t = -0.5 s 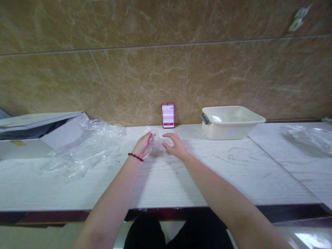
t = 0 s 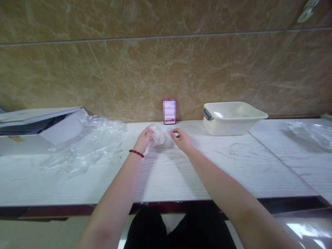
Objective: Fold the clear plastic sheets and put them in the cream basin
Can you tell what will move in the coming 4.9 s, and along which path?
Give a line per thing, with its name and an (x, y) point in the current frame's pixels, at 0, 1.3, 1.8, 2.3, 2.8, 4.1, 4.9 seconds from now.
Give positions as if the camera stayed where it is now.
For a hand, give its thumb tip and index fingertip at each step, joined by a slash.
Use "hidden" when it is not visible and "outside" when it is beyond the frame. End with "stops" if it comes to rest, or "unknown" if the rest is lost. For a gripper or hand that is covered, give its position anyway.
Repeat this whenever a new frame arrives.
clear plastic sheet: (158, 137) (164, 146) (163, 137) (164, 139) (165, 148) (165, 151) (173, 136)
left hand: (153, 129)/(154, 125) (148, 127)/(154, 130) (145, 126)/(150, 128) (152, 133)/(149, 120) (158, 137)/(161, 134) (154, 133)/(151, 128) (165, 141)/(167, 139)
right hand: (171, 133)/(171, 133) (175, 140)/(172, 136) (182, 127)/(183, 126) (179, 128)/(179, 124) (174, 135)/(176, 126) unknown

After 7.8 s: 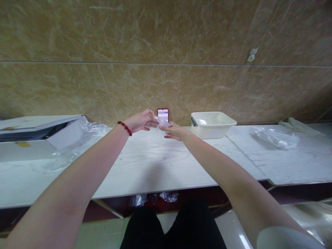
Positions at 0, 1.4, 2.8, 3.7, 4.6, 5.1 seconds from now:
clear plastic sheet: (161, 127) (162, 129) (165, 118) (166, 153) (172, 145) (167, 143)
left hand: (156, 116)/(153, 117) (151, 117)/(148, 117) (155, 113)/(155, 112) (154, 162)/(158, 159) (171, 160)/(168, 150) (171, 160)/(167, 150)

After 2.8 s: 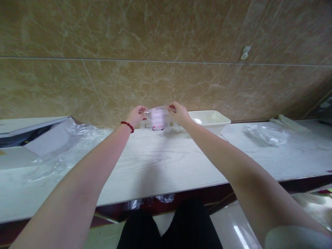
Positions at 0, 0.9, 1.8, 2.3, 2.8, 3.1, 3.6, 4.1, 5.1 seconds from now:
clear plastic sheet: (157, 119) (159, 156) (166, 146) (161, 145) stops
left hand: (147, 113)/(148, 112) (147, 165)/(152, 161) (165, 162)/(162, 151) (165, 162)/(162, 151) (166, 162)/(162, 151) (165, 162)/(162, 151) (165, 161)/(162, 151) (166, 161)/(162, 151) (145, 140)/(143, 135)
right hand: (168, 109)/(167, 109) (169, 170)/(168, 167) (171, 154)/(170, 145) (172, 137)/(172, 131) (161, 143)/(162, 137) (169, 134)/(170, 130) (171, 136)/(173, 133) (160, 142)/(162, 134) (159, 152)/(161, 144)

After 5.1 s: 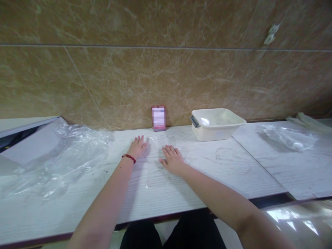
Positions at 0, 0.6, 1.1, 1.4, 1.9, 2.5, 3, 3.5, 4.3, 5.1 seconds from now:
left hand: (145, 143)/(142, 137) (144, 149)/(138, 139) (144, 145)/(142, 144) (143, 143)/(143, 143) (150, 149)/(141, 136) (154, 153)/(155, 149) (154, 152)/(156, 146) (154, 153)/(157, 145) (150, 157)/(151, 146) (165, 158)/(167, 150)
right hand: (161, 159)/(164, 148) (148, 187)/(145, 169) (152, 209)/(142, 185) (152, 209)/(141, 189) (151, 199)/(142, 183) (152, 188)/(145, 182) (151, 187)/(146, 183) (152, 187)/(146, 183) (152, 187)/(146, 183) (183, 151)/(184, 150)

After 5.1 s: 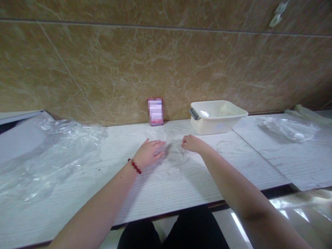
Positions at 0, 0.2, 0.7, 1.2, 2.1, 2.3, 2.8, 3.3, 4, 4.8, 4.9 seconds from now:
clear plastic sheet: (166, 149) (167, 149) (166, 149) (165, 150) (165, 151) (165, 151) (165, 152) (165, 152) (163, 153) stops
left hand: (163, 153)/(165, 144) (172, 166)/(174, 157) (172, 160)/(174, 151) (168, 151)/(169, 143) (164, 150)/(166, 147) (164, 150)/(166, 147) (163, 150)/(165, 147) (162, 154)/(165, 148) (150, 174)/(150, 169) (149, 180)/(149, 176) (149, 178)/(148, 177)
right hand: (183, 146)/(183, 145) (183, 145)/(182, 143) (176, 142)/(176, 138) (174, 135)/(171, 137) (180, 161)/(174, 149) (180, 162)/(174, 150) (179, 163)/(174, 150) (180, 164)/(174, 151) (175, 154)/(174, 150) (174, 160)/(173, 160) (174, 160)/(173, 160)

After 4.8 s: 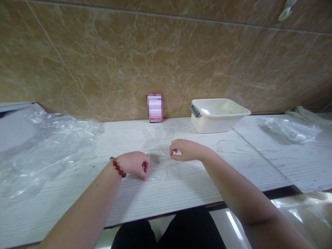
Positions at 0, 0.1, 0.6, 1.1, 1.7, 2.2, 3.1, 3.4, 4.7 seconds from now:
clear plastic sheet: (160, 151) (160, 152) (160, 148) (158, 143) (159, 134) (159, 134) (162, 143) (161, 140) (161, 140)
left hand: (146, 178)/(146, 174) (147, 177)/(146, 175) (149, 161)/(144, 161) (147, 142)/(144, 144) (151, 136)/(150, 138) (150, 134)/(148, 137) (150, 141)/(152, 137) (151, 141)/(151, 131) (150, 139)/(151, 133)
right hand: (173, 157)/(172, 158) (173, 158)/(172, 158) (178, 178)/(159, 150) (172, 146)/(172, 145) (172, 134)/(173, 136) (171, 135)/(172, 135) (173, 141)/(168, 137) (174, 141)/(169, 133) (171, 139)/(167, 132)

